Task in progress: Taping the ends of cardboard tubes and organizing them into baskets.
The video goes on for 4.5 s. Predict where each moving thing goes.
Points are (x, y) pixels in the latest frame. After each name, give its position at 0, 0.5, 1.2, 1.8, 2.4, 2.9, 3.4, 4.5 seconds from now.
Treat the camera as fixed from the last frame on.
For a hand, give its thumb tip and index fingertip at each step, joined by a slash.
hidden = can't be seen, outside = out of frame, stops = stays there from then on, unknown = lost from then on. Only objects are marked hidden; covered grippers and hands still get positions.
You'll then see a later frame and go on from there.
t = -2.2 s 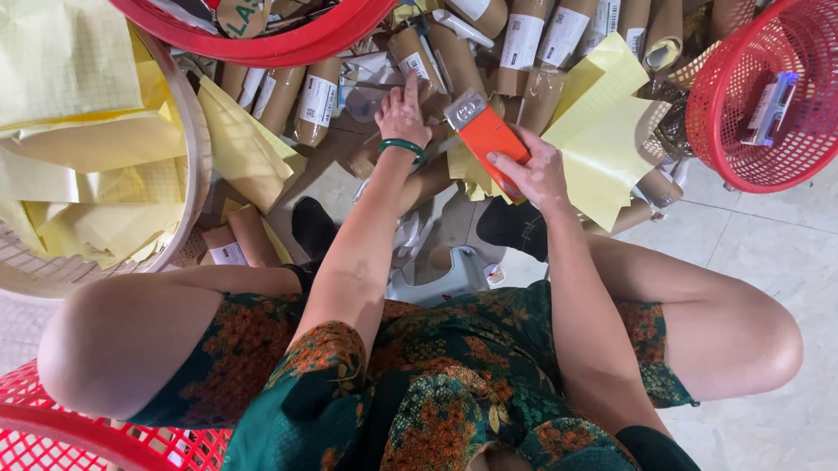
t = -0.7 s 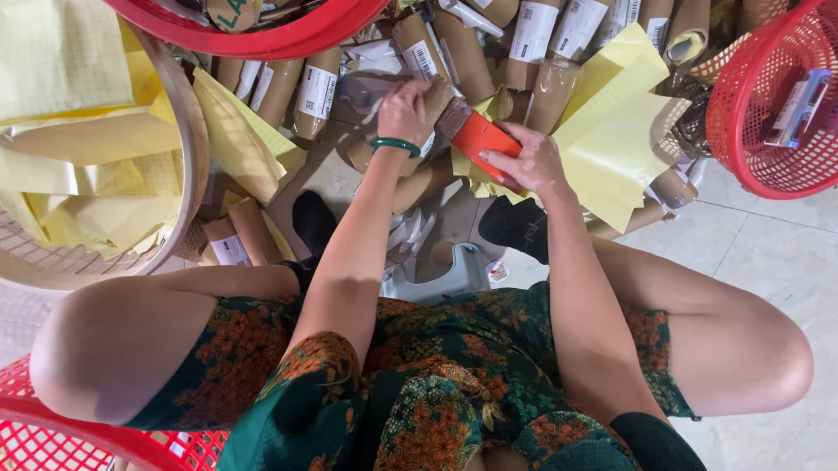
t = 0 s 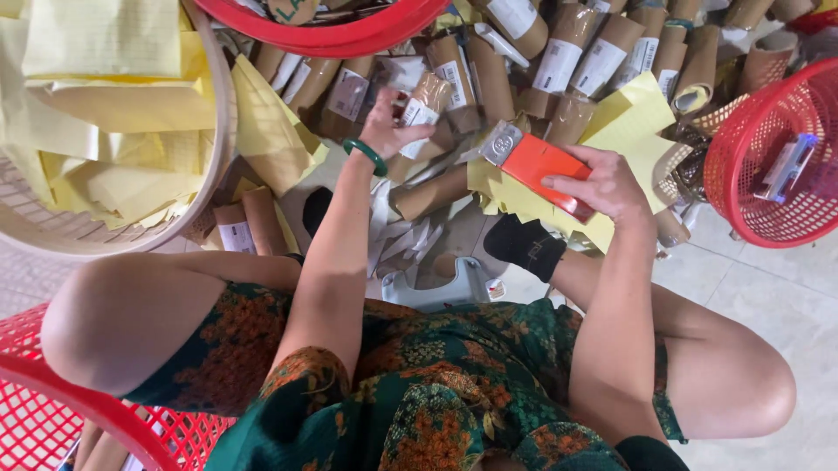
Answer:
orange tape dispenser: (540, 166) (505, 105) (495, 150) (495, 150) (491, 131) (492, 105) (493, 104) (446, 84)
labelled cardboard tube: (422, 115) (420, 117) (455, 131) (449, 44) hidden hidden hidden hidden
labelled cardboard tube: (347, 96) (347, 96) (347, 96) (347, 96) (347, 96) (321, 79) (312, 88) (395, 89)
left hand: (429, 131)/(398, 93) (408, 104)/(435, 104) (462, 154)/(481, 144) (396, 72)/(405, 62) (377, 125)/(364, 125) (348, 112)/(316, 105) (299, 102)/(284, 90) (377, 79)/(414, 81)
right hand: (547, 184)/(551, 157) (484, 160)/(502, 103) (470, 64)/(480, 20) outside (476, 134)/(500, 94) (471, 137)/(497, 75) (475, 133)/(500, 74) (440, 127)/(464, 62)

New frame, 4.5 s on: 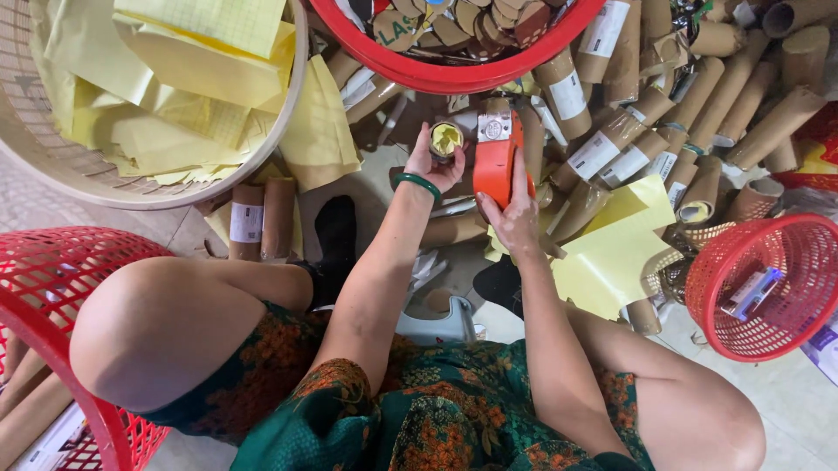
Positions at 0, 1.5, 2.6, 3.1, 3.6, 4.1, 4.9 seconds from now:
orange tape dispenser: (498, 157) (508, 155) (488, 193) (516, 201) (477, 172) (504, 173) (539, 186)
labelled cardboard tube: (445, 141) (444, 139) (444, 139) (444, 139) (442, 133) (443, 126) (437, 120)
right hand: (481, 194)/(524, 147) (495, 185)/(535, 143) (493, 226)/(506, 174) (514, 225)/(522, 178) (469, 197)/(489, 152) (487, 193)/(513, 150) (535, 208)/(531, 156)

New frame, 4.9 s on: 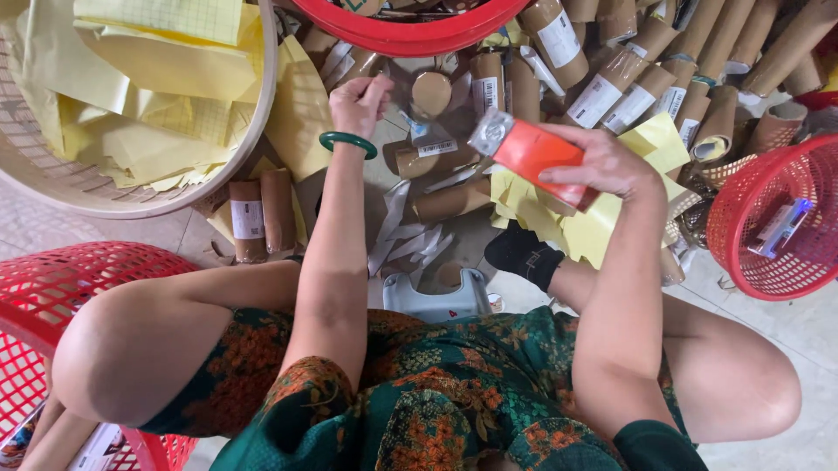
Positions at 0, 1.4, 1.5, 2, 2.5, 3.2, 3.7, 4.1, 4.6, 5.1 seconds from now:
orange tape dispenser: (537, 157) (513, 160) (519, 175) (547, 226) (547, 226) (547, 226) (518, 182) (573, 161) (574, 159) (563, 152)
labelled cardboard tube: (429, 102) (452, 108) (460, 137) (469, 124) (488, 161) (510, 145) hidden hidden hidden hidden
labelled cardboard tube: (429, 153) (429, 153) (429, 153) (429, 153) (429, 153) (437, 158) (441, 161) (450, 156) (431, 130) (429, 137)
brown cardboard disc: (431, 92) (432, 82) (427, 91) (433, 77) (438, 126) hidden hidden hidden hidden hidden
left hand: (385, 79)/(389, 84) (453, 101)/(430, 61) (442, 102)/(426, 69) (460, 94)/(442, 71) (452, 108)/(449, 103) (459, 143)/(435, 142) (442, 164)/(438, 137) (442, 176)/(445, 139) (439, 148)/(416, 112) (443, 156)/(415, 114)
right hand: (539, 180)/(530, 125) (481, 192)/(498, 145) (485, 197)/(501, 154) (481, 172)/(500, 137) (514, 182)/(517, 156) (602, 152)/(589, 158) (478, 202)/(519, 157) (543, 175)/(567, 151) (544, 157)/(565, 135) (530, 159)/(548, 134)

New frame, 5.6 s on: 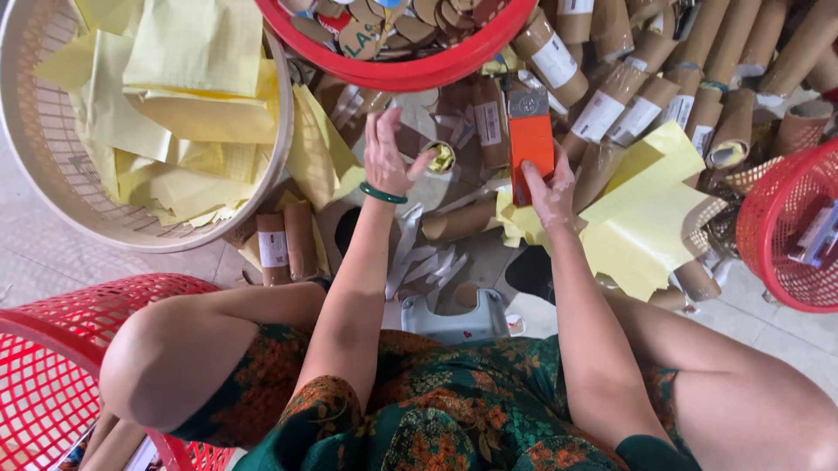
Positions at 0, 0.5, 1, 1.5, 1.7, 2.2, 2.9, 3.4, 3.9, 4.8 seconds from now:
orange tape dispenser: (530, 144) (514, 117) (522, 144) (516, 165) (510, 168) (495, 193) (485, 184) (500, 171) (488, 171) (492, 167)
left hand: (440, 148)/(399, 107) (362, 18)/outside (446, 156)/(432, 116) (445, 171)/(435, 130) (443, 147)/(425, 118) (404, 110)/(407, 113) (421, 130)/(408, 123) (446, 155)/(440, 119) (438, 131)/(419, 93) (416, 122)/(413, 132)
right hand: (527, 163)/(543, 138) (521, 156)/(541, 128) (524, 162)/(539, 136) (521, 178)/(537, 150) (520, 178)/(529, 152) (517, 199)/(518, 163) (487, 197)/(503, 167) (477, 195)/(488, 159) (502, 187)/(509, 148) (493, 184)/(507, 154)

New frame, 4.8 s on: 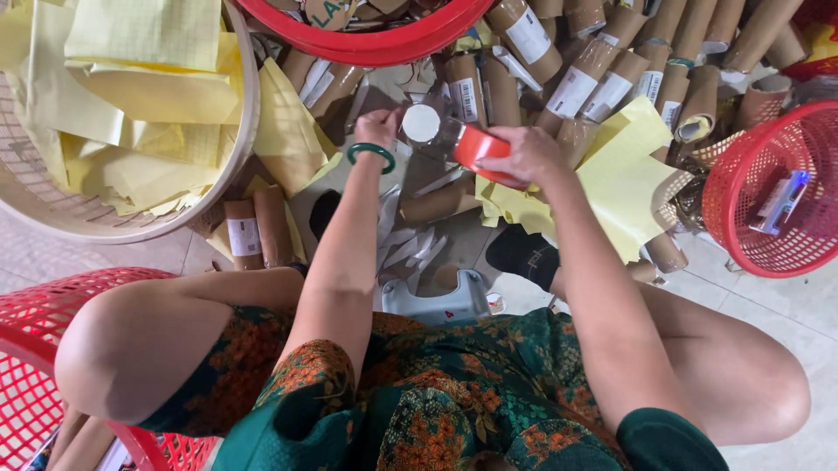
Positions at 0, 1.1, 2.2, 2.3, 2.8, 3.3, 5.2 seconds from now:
orange tape dispenser: (479, 150) (519, 175) (519, 175) (519, 175) (517, 151) (586, 142) (537, 122)
labelled cardboard tube: (420, 131) (454, 141) (500, 110) hidden hidden hidden hidden
plain brown cardboard tube: (437, 204) (437, 204) (437, 204) (437, 204) (437, 204) (455, 195) (441, 153)
left hand: (396, 106)/(393, 117) (433, 92)/(431, 83) (436, 98)/(434, 94) (412, 84)/(422, 56) (453, 153)/(447, 133) (438, 210)/(438, 177) unknown
right hand: (479, 168)/(491, 137) (506, 147)/(492, 137) (603, 137)/(569, 140) (577, 133)/(560, 135) (493, 167)/(533, 125) (586, 133)/(606, 112) (538, 135)/(552, 115)

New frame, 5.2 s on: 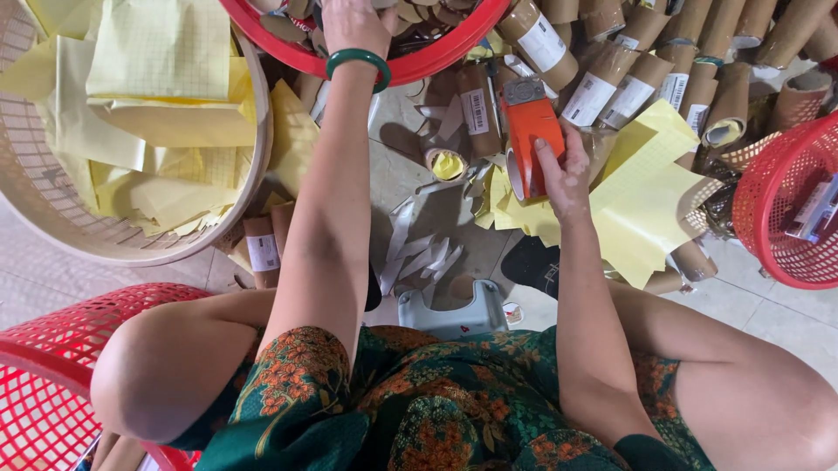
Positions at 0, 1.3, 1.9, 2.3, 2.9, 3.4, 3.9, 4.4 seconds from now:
orange tape dispenser: (532, 133) (522, 163) (496, 173) (542, 201) (487, 191) (480, 189) stops
plain brown cardboard tube: (446, 165) (446, 165) (446, 165) (446, 165) (446, 165) (435, 159) (435, 153) (419, 146)
brown cardboard disc: hidden (440, 154) (439, 149) (439, 149) (439, 149) (435, 147) (435, 141) (419, 134)
right hand: (540, 141)/(555, 120) (529, 163)/(543, 139) (512, 193)/(518, 149) (550, 216)/(548, 172) (482, 203)/(496, 169) (478, 203)/(490, 167) (467, 202)/(482, 163) (477, 204)/(489, 168)

